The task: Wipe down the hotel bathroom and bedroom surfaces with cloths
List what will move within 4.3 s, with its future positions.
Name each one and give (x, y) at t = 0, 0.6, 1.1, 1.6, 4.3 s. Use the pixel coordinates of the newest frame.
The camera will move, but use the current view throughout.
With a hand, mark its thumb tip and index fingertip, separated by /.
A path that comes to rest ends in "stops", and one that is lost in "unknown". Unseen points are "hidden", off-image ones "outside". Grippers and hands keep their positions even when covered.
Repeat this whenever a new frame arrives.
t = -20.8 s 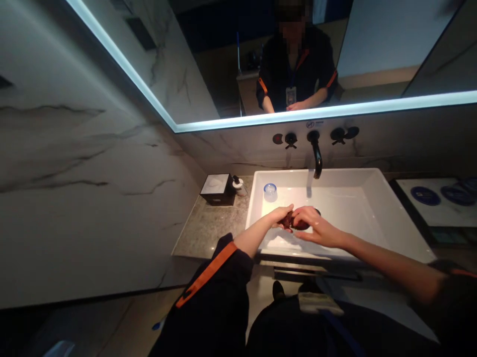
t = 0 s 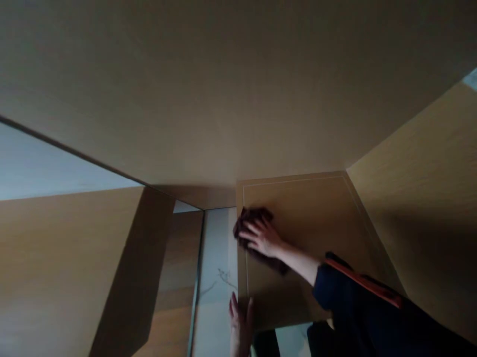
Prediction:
dark brown cleaning cloth: (255, 232) (319, 277) (369, 353) (320, 303) (360, 355)
left hand: (250, 300)/(236, 292) (254, 287)/(242, 285) (299, 344)/(297, 337) (304, 298)/(295, 290) (320, 313)/(320, 300)
right hand: (254, 246)/(246, 234) (322, 303)/(312, 286) (355, 325)/(344, 318) (328, 310)/(319, 301) outside

